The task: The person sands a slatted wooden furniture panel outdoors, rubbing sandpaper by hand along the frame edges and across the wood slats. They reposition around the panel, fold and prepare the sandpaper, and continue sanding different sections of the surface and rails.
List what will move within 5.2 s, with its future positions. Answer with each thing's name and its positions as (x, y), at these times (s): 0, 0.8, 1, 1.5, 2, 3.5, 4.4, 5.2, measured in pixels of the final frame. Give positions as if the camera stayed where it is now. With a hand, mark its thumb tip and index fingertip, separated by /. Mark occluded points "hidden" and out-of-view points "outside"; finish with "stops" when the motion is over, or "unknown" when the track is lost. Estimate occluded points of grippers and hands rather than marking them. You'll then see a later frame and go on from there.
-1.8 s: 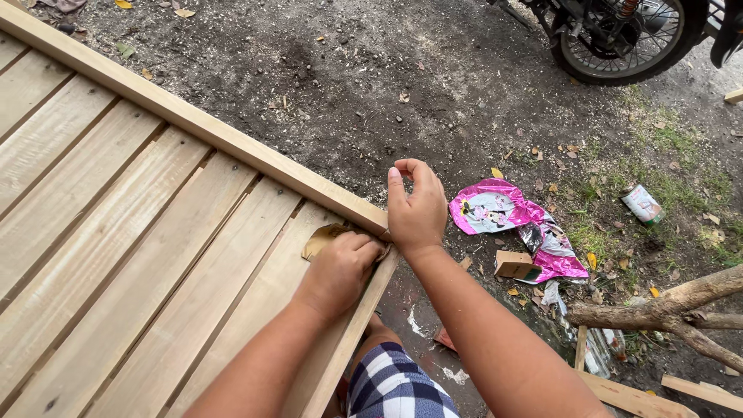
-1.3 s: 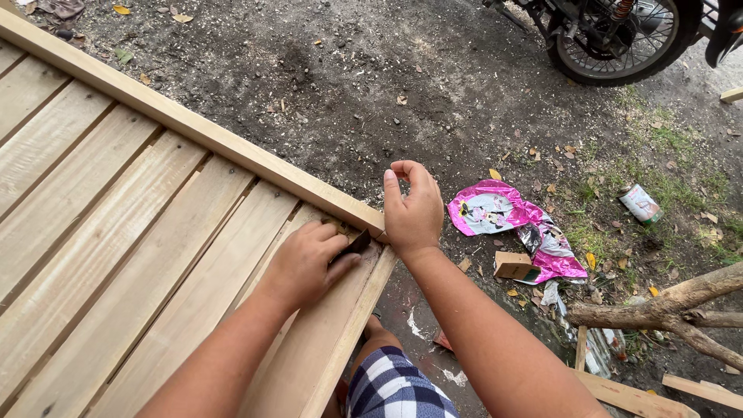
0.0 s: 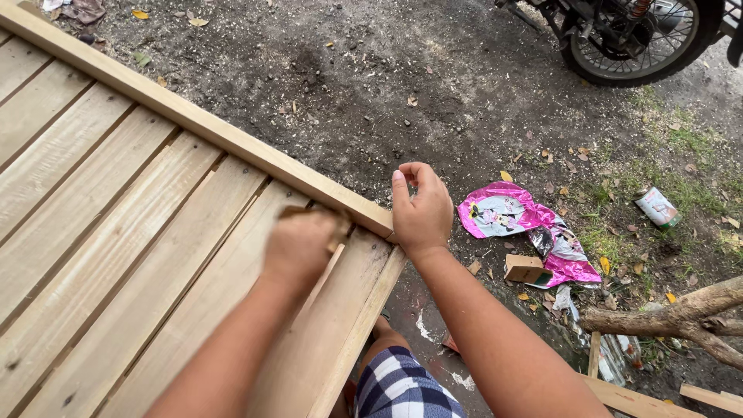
folded sandpaper piece, black with tan backing: (316, 221) (318, 219) (344, 233) (297, 306) (324, 272) (326, 255) (325, 279) (310, 295)
left hand: (328, 227)/(329, 230) (319, 242)/(326, 239) (336, 249)/(342, 246) (313, 345)/(334, 316) (343, 318)/(363, 289) (325, 266)/(320, 267) (325, 292)/(333, 254) (301, 312)/(322, 269)
right hand: (399, 173)/(405, 171) (398, 174)/(404, 174) (398, 174)/(404, 174) (397, 171)/(404, 171) (402, 168)/(405, 169) (377, 189)/(381, 194) stops

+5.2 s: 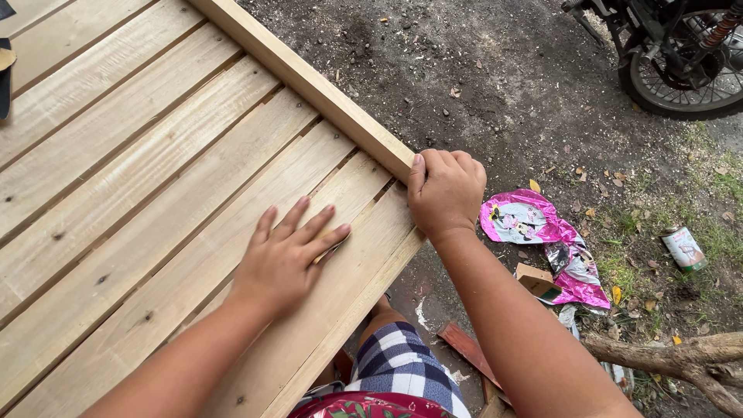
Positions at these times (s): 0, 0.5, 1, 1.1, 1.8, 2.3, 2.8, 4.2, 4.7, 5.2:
folded sandpaper piece, black with tan backing: (333, 247) (244, 341) (353, 190) (312, 237) (316, 203) (313, 196) (293, 191) (298, 112) (285, 119) (272, 108)
left hand: (321, 262)/(349, 226) (237, 354)/(258, 314) (346, 208)/(355, 175) (312, 249)/(324, 212) (309, 221)/(314, 183) (307, 211)/(316, 180) (262, 169)/(275, 168) (151, 152)/(118, 137) stops
right hand: (417, 158)/(420, 165) (416, 157)/(418, 165) (402, 161)/(425, 174) (401, 161)/(425, 174) (400, 162)/(426, 176) (397, 178)/(422, 167) (303, 196)/(300, 165) (293, 156)/(282, 123) (289, 144)/(278, 110) (279, 132)/(262, 99)

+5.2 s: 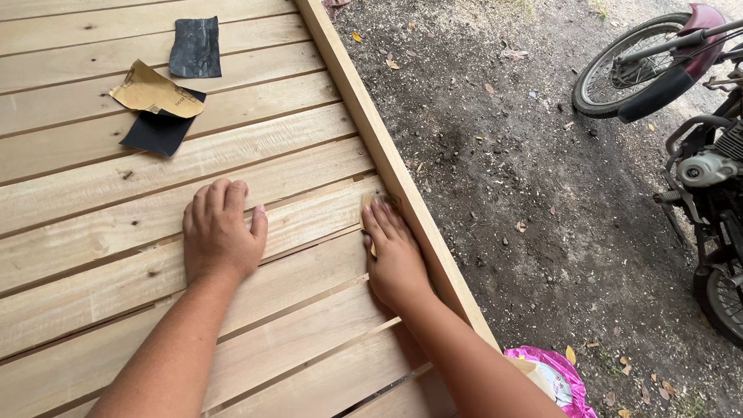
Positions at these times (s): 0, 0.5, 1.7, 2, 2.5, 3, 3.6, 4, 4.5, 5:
folded sandpaper piece, black with tan backing: (371, 214) (370, 211) (372, 209) (412, 292) (410, 294) (399, 269) (364, 189) (239, 233) (186, 218) (175, 222)
left hand: (258, 209)/(240, 187) (256, 209)/(239, 188) (256, 210)/(240, 191) (251, 211)/(238, 189) (249, 209)/(234, 193) (254, 210)/(239, 192) (184, 248)/(178, 210) (119, 284)/(86, 249) (124, 277)/(88, 243) (129, 273)/(90, 240)
right hand: (368, 236)/(367, 203) (377, 242)/(364, 205) (377, 245)/(363, 207) (415, 329)/(400, 286) (415, 337)/(405, 291) (400, 303)/(391, 266) (384, 225)/(360, 187) (255, 266)/(230, 243) (214, 256)/(171, 230) (204, 267)/(163, 239)

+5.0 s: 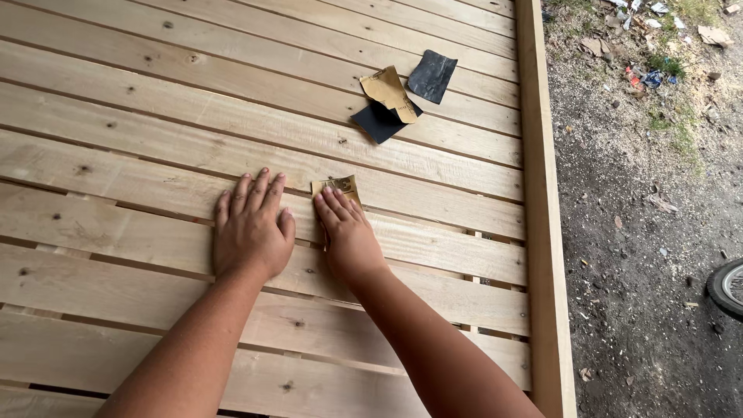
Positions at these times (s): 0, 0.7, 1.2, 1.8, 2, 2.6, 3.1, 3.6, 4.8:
folded sandpaper piece, black with tan backing: (336, 194) (333, 264) (347, 245) (278, 189) (336, 198) (288, 197) (298, 191) (453, 230) (471, 247)
left hand: (286, 212)/(278, 174) (286, 212)/(277, 174) (316, 235)/(308, 191) (281, 196)/(263, 213) (345, 206)/(329, 224) (313, 202)/(300, 221) (311, 203)/(297, 223) (454, 240)/(446, 250) (471, 255)/(467, 263)
right hand: (332, 240)/(320, 201) (335, 306)/(314, 265) (344, 281)/(338, 261) (516, 273)/(552, 240) (520, 265)/(545, 238) (508, 267)/(536, 233) (519, 263)/(545, 232) (520, 266)/(544, 236) (527, 258)/(544, 231)

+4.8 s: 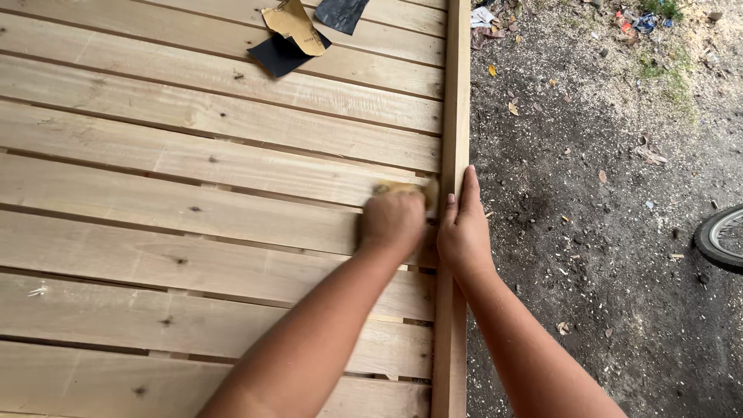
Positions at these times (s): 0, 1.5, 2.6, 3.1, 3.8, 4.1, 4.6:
folded sandpaper piece, black with tan backing: (406, 192) (307, 199) (418, 233) (248, 177) (326, 191) (314, 192) (418, 225)
left hand: (406, 199)/(404, 208) (318, 212)/(302, 228) (424, 243)/(423, 250) (265, 181)/(267, 203) (334, 206)/(334, 216) (327, 203)/(317, 221) (424, 232)/(423, 239)
right hand: (453, 195)/(473, 166) (455, 201)/(458, 194) (460, 228)/(465, 206) (458, 229)/(466, 208) (455, 227)/(464, 206) (456, 230)/(458, 218) (458, 231)/(459, 218)

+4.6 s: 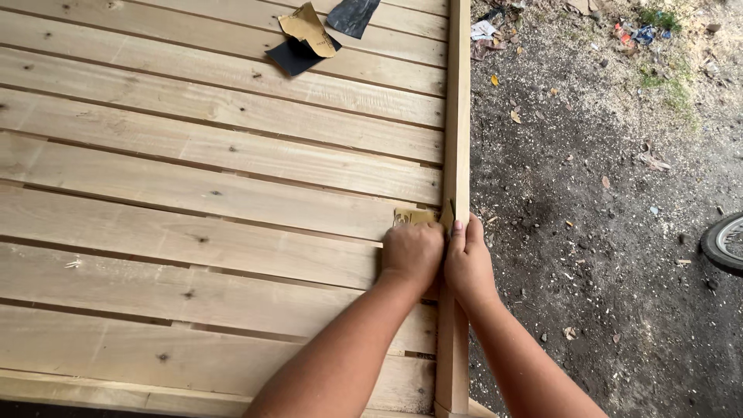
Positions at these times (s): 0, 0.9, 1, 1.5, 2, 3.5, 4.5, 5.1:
folded sandpaper piece, black with tan backing: (421, 218) (219, 221) (140, 224) (294, 250) (410, 296) (415, 361) (252, 329) (387, 301)
left hand: (428, 225)/(427, 232) (235, 228)/(219, 265) (175, 219)/(170, 254) (306, 262)/(294, 289) (412, 315)/(413, 316) (428, 382)/(388, 373) (252, 340)/(226, 357) (397, 315)/(387, 319)
right hand: (460, 221)/(461, 211) (450, 224)/(453, 212) (448, 236)/(454, 220) (445, 234)/(449, 217) (450, 235)/(456, 228) (458, 239)/(461, 243) (458, 239)/(461, 240) (456, 243)/(454, 243)

